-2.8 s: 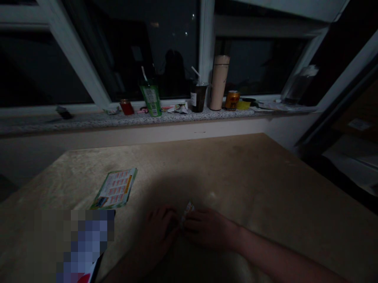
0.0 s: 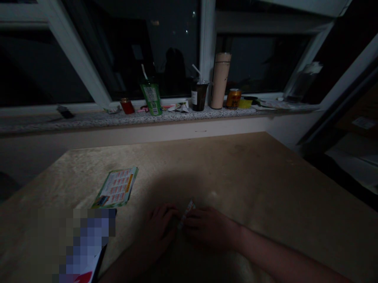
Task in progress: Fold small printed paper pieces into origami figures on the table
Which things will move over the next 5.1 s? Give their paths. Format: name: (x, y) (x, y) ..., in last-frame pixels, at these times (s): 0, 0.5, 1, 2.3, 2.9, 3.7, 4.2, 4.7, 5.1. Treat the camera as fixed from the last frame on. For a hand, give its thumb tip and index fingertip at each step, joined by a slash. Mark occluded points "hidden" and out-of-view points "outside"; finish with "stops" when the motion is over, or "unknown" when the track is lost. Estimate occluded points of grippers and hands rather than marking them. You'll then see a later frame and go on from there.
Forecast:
left hand: (171, 227)/(180, 217) (176, 223)/(181, 217) (175, 222)/(181, 209) (178, 231)/(185, 210) (178, 235)/(184, 208) (176, 225)/(185, 211) (178, 228)/(183, 215) (179, 226)/(181, 218) (181, 225)/(181, 220)
right hand: (189, 241)/(186, 235) (189, 234)/(183, 232) (189, 227)/(190, 215) (189, 224)/(182, 203) (191, 229)/(182, 202) (189, 231)/(183, 218) (189, 228)/(187, 216) (188, 223)/(195, 217) (188, 222)/(195, 212)

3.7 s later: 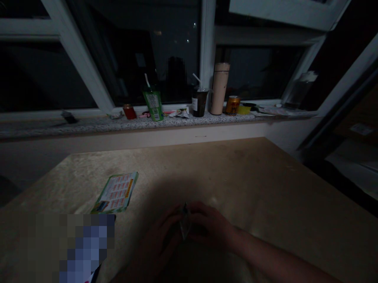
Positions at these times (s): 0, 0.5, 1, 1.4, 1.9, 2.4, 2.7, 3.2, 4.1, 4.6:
left hand: (176, 232)/(185, 218) (178, 236)/(183, 221) (179, 233)/(180, 225) (180, 233)/(181, 227) (180, 234)/(179, 217) (184, 230)/(190, 230) (182, 230)/(188, 234) (181, 234)/(185, 224) (177, 220)/(180, 224) (180, 239)/(183, 223)
right hand: (189, 238)/(183, 225) (189, 235)/(187, 223) (187, 230)/(195, 224) (188, 230)/(195, 219) (186, 232)/(192, 226) (185, 233)/(197, 231) (186, 235)/(185, 221) (189, 228)/(190, 229) (192, 246)/(186, 246) (190, 236)/(181, 234)

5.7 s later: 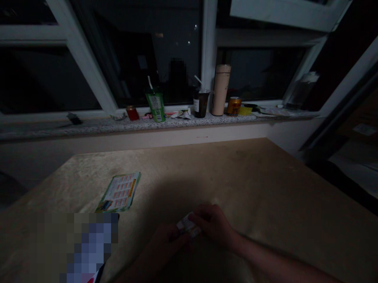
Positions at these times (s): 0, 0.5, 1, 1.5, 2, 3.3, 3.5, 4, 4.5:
left hand: (191, 236)/(191, 250) (193, 237)/(192, 252) (194, 238)/(192, 255) (194, 238)/(192, 255) (196, 237)/(194, 251) (179, 220)/(182, 221) (180, 219)/(185, 221) (190, 234)/(189, 237) (190, 232)/(191, 237)
right hand: (189, 216)/(194, 225) (191, 213)/(199, 230) (187, 220)/(191, 232) (185, 225)/(187, 232) (183, 225)/(185, 230) (187, 219)/(189, 239) (188, 217)/(188, 238) (188, 219)/(196, 236) (189, 218)/(192, 238)

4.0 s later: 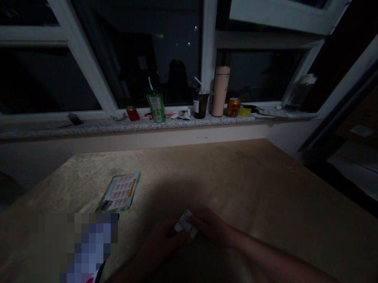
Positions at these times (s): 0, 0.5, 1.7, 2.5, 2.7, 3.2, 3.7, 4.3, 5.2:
small folded printed paper: (187, 224) (186, 224) (188, 223) (189, 220) (190, 217) (191, 220) (191, 221) (190, 222) (191, 225)
left hand: (190, 234)/(188, 237) (190, 232)/(190, 237) (177, 222)/(180, 224) (179, 226)/(182, 219) (181, 232)/(189, 223) (183, 235)/(190, 225) (186, 236)/(192, 230) (184, 234)/(192, 228) (185, 220)/(190, 221)
right hand: (188, 218)/(196, 236) (189, 218)/(192, 238) (190, 215)/(196, 232) (192, 217)/(192, 212) (192, 220)/(192, 213) (194, 233)/(194, 223) (194, 235)/(195, 226) (193, 232)/(194, 226) (193, 225)/(193, 225)

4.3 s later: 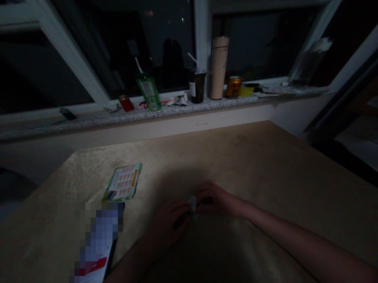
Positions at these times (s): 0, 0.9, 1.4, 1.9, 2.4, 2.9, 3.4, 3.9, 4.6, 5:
left hand: (187, 217)/(194, 212) (187, 205)/(192, 206) (187, 202)/(188, 202) (191, 213)/(192, 203) (209, 251)/(199, 214) (209, 252)/(198, 215) (207, 246)/(198, 211) (206, 244)/(199, 211) (203, 242)/(197, 209) (204, 246)/(198, 207)
right hand: (195, 214)/(196, 209) (195, 208)/(195, 208) (195, 199)/(197, 201) (197, 200)/(197, 200) (197, 201)/(196, 199) (194, 197)/(196, 198) (194, 198)/(196, 198) (194, 198)/(196, 198) (194, 198)/(196, 198) (200, 201)/(201, 199)

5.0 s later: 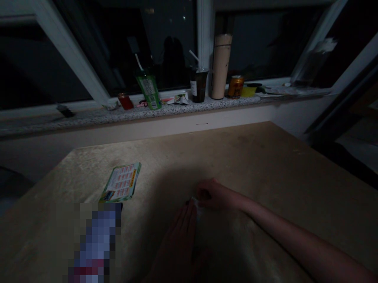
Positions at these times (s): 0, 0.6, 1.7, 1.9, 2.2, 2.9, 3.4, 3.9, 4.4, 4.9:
small folded printed paper: (194, 203) (198, 205) (198, 206) (196, 209) (192, 208) (188, 200) (188, 202) (194, 197) (187, 202) (185, 201)
left hand: (203, 248)/(197, 208) (205, 249)/(201, 206) (199, 243)/(199, 206) (191, 217)/(197, 206) (186, 208)/(186, 199) (184, 200)/(185, 195) (183, 200)/(183, 217) (186, 201)/(183, 218) (184, 204)/(189, 210) (188, 206)/(191, 206)
right hand: (199, 203)/(200, 201) (204, 205)/(200, 201) (204, 204)/(199, 202) (200, 206)/(198, 202) (199, 208)/(198, 202) (189, 206)/(188, 211) (190, 200)/(202, 207) (192, 196)/(203, 202) (188, 221)/(201, 215) (188, 223)/(194, 219)

